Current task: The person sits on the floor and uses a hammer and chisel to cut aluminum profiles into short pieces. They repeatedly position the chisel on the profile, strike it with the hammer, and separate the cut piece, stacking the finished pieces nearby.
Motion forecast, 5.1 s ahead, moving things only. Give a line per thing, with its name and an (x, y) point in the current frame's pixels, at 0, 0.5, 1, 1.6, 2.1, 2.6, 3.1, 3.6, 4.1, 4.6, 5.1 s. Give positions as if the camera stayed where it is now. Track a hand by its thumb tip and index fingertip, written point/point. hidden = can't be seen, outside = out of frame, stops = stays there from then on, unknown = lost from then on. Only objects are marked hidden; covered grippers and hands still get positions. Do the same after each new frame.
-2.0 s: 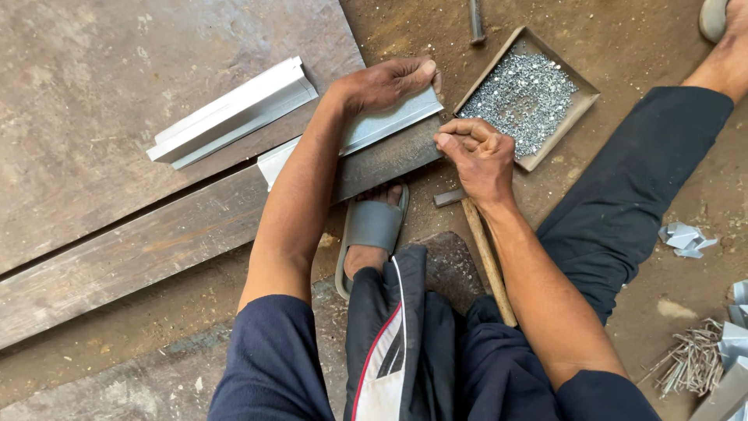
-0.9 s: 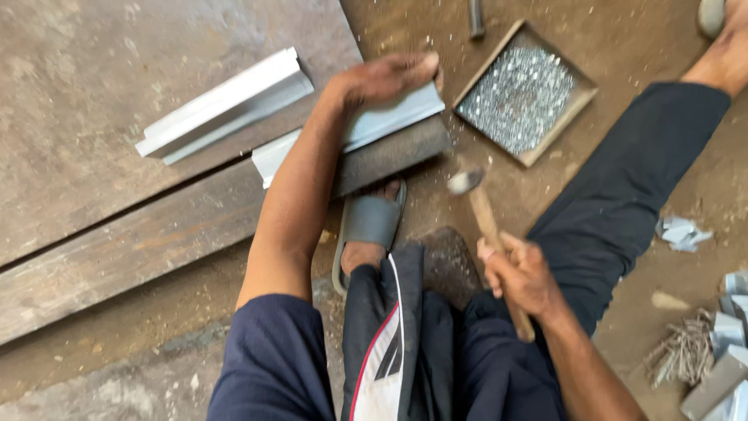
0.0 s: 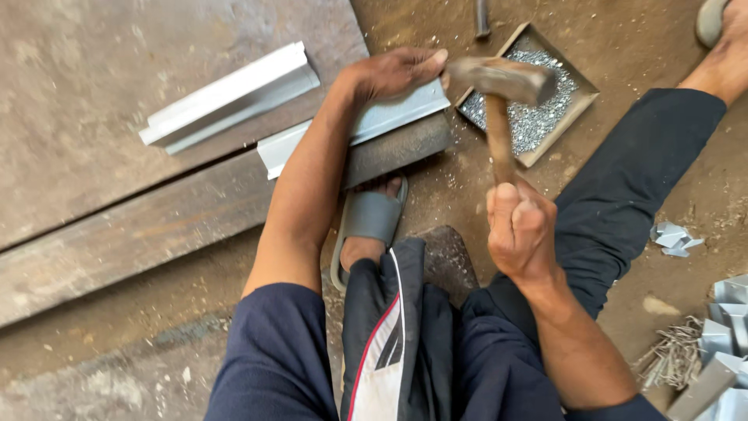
wooden-handled hammer: (500, 140) (517, 140) (670, 218) (565, 181) (521, 193) (511, 175) (479, 231) stops
folded aluminum profile: (356, 126) (355, 120) (354, 124) (351, 124) (377, 170) (378, 164) (382, 166) (381, 165) (374, 168) (380, 184) (375, 167)
left hand: (446, 60)/(445, 67) (442, 50)/(444, 69) (443, 47)/(448, 80) (418, 111)/(430, 63) (424, 157)/(450, 129) (420, 158)/(449, 130) (423, 160)/(451, 131) (424, 160)/(451, 132) (422, 166)/(447, 139) (429, 183)/(453, 160) (426, 163)/(445, 136)
right hand: (496, 172)/(491, 199) (526, 205)/(506, 218) (626, 229)/(582, 221) (533, 219)/(526, 245) (509, 213)/(508, 241) (508, 199)/(519, 227) (510, 150)/(515, 140) (511, 115)/(516, 125) (477, 139)/(477, 135) (450, 139)/(447, 130) (446, 138)/(452, 120)

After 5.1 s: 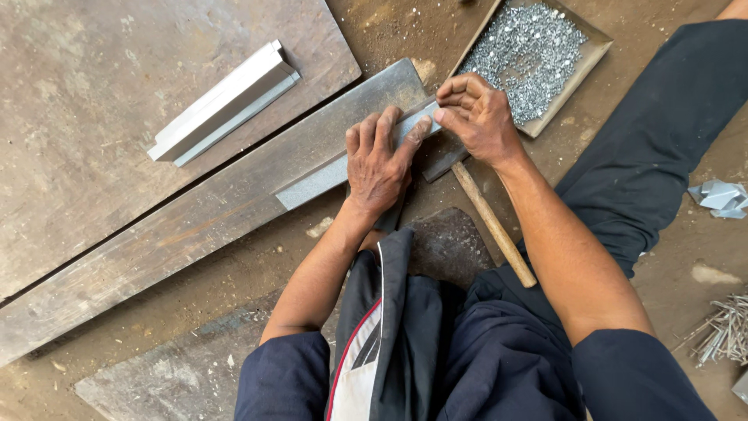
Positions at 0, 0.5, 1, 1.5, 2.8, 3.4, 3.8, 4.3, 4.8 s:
wooden-handled hammer: (483, 209) (483, 209) (494, 190) (497, 180) (746, 370) (485, 205) (481, 225) stops
folded aluminum profile: (359, 157) (359, 153) (358, 153) (360, 153) (361, 150) (361, 153) (421, 175) (440, 172) (304, 164)
left hand: (413, 145)/(427, 115) (429, 142)/(439, 86) (429, 137)/(438, 83) (433, 135)/(440, 83) (433, 133)/(436, 84) (405, 129)/(391, 100) (403, 134)/(396, 122) (418, 195)/(421, 178) (357, 203)/(355, 194)
right hand: (436, 114)/(440, 94) (445, 119)/(458, 92) (497, 215)/(499, 231) (501, 203)/(492, 201) (655, 323)/(614, 292) (477, 220)/(493, 229) (431, 184)/(458, 143) (490, 179)/(492, 174) (366, 147)/(353, 122)

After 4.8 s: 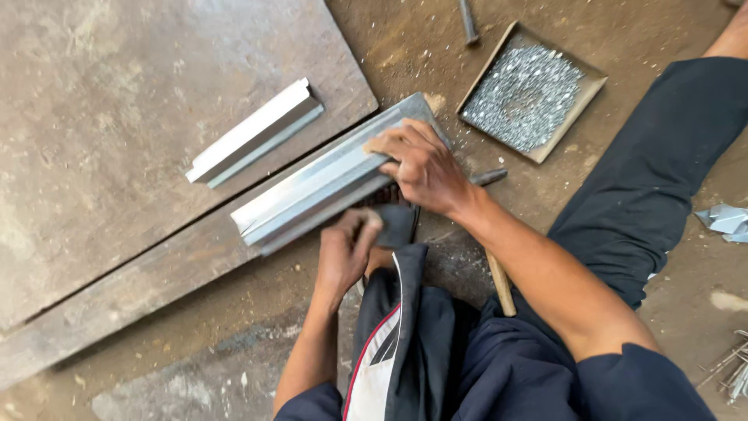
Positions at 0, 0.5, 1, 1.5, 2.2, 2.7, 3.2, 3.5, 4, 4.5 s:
folded aluminum profile: (327, 185) (346, 173) (335, 175) (331, 161) (331, 161) (331, 161) (331, 161) (331, 161) (331, 161) (338, 166)
small folded metal bracket: hidden hidden hidden outside (505, 209) (513, 237) (519, 233) (525, 225) (520, 213) (505, 174)
left hand: (374, 221)/(372, 213) (365, 191)/(343, 168) (363, 178)/(336, 157) (366, 177)/(351, 151) (511, 242)/(526, 180) (523, 253)/(541, 169) (525, 245)/(543, 159) (520, 219)/(525, 157) (510, 215)/(506, 210) (402, 172)/(380, 139)
right hand: (383, 170)/(372, 148) (620, 183)/(627, 171) outside outside (512, 225)/(515, 210) (504, 250)/(517, 229) (501, 245)/(516, 223) (520, 239)/(539, 218) (515, 226)/(535, 205) (497, 188)/(504, 156)

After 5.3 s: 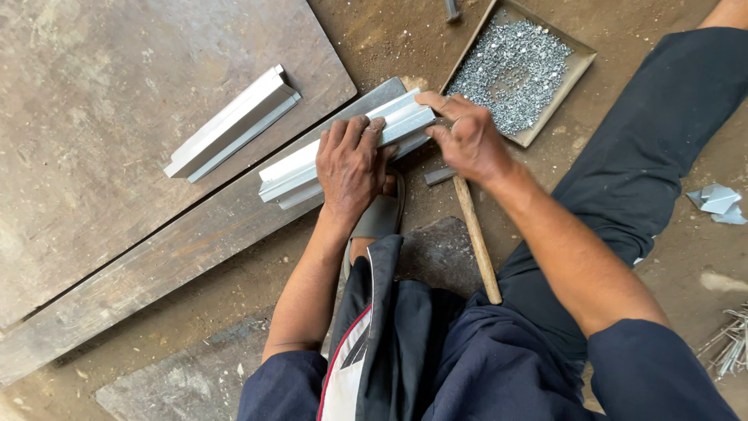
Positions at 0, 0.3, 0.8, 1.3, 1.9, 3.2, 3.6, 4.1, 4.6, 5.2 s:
wooden-handled hammer: (472, 225) (472, 225) (492, 193) (487, 150) (478, 225) (478, 225) (478, 225) (484, 228) (437, 136) (430, 136)
folded aluminum profile: (347, 150) (347, 147) (344, 134) (342, 140) (346, 140) (334, 116) (335, 118) (340, 124) stops
left hand: (393, 146)/(379, 118) (391, 145)/(381, 113) (427, 110)/(424, 73) (414, 106)/(415, 69) (418, 114)/(427, 86) (405, 42)/(419, 58) (405, 48)/(416, 72) (413, 57)/(425, 76) (417, 56)/(428, 59) (418, 55)/(425, 53)
right hand: (427, 130)/(422, 101) (425, 160)/(437, 101) (475, 202)/(479, 208) (476, 171)/(479, 178) (514, 117)/(517, 121) (416, 103)/(411, 98) (437, 113)/(440, 98) (478, 244)/(481, 251) (459, 177)/(462, 197) (450, 173)/(457, 192)

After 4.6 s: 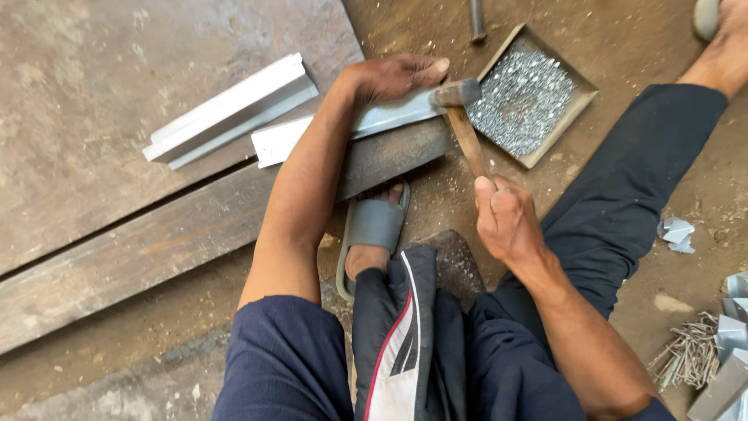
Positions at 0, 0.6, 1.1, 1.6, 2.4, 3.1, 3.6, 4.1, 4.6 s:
wooden-handled hammer: (470, 147) (467, 147) (624, 235) (642, 274) (528, 215) (506, 185) (487, 244) stops
folded aluminum profile: (354, 124) (352, 125) (355, 123) (353, 120) (383, 187) (388, 181) (389, 181) (386, 180) (392, 193)
left hand: (451, 69)/(450, 75) (451, 69)/(447, 69) (446, 61)/(443, 69) (445, 60)/(438, 60) (436, 170)/(460, 138) (427, 170)/(450, 141) (425, 169)/(450, 141) (421, 173)/(449, 141) (433, 189)/(460, 163)
right hand: (488, 190)/(484, 210) (481, 185)/(482, 204) (531, 217)/(512, 217) (530, 217)/(521, 220) (512, 236)/(512, 258) (506, 201)/(513, 231) (515, 161)/(519, 156) (529, 124)/(525, 136) (476, 143)/(473, 138)

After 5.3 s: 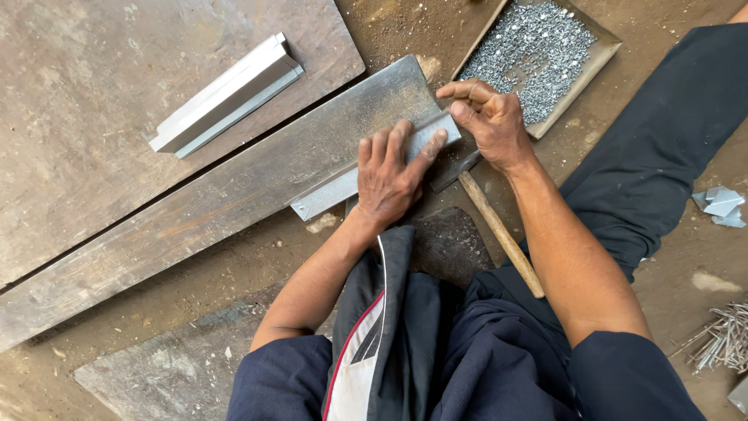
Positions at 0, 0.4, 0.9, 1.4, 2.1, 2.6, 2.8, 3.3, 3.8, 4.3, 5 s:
wooden-handled hammer: (491, 219) (491, 219) (491, 219) (504, 196) (484, 158) (480, 174) (660, 159) (528, 189) (494, 205) (509, 252) (509, 252)
folded aluminum profile: (374, 167) (368, 160) (369, 157) (369, 154) (370, 152) (368, 152) (369, 151) (368, 153) (394, 167) (536, 110) outside
left hand: (421, 160)/(444, 132) (415, 150)/(433, 115) (435, 138)/(439, 92) (434, 136)/(439, 82) (433, 136)/(439, 80) (435, 136)/(440, 78) (437, 132)/(439, 80) (439, 134)/(441, 70) (434, 145)/(440, 121) (465, 176)/(472, 137) (384, 112)/(376, 109)
right hand: (447, 110)/(443, 96) (442, 114)/(444, 93) (449, 127)/(462, 98) (506, 218)/(505, 232) (493, 195)/(494, 217) (492, 202)/(487, 214) (557, 208)/(544, 231) (522, 216)/(516, 246) (475, 224)/(488, 217) (522, 233)/(578, 187) outside

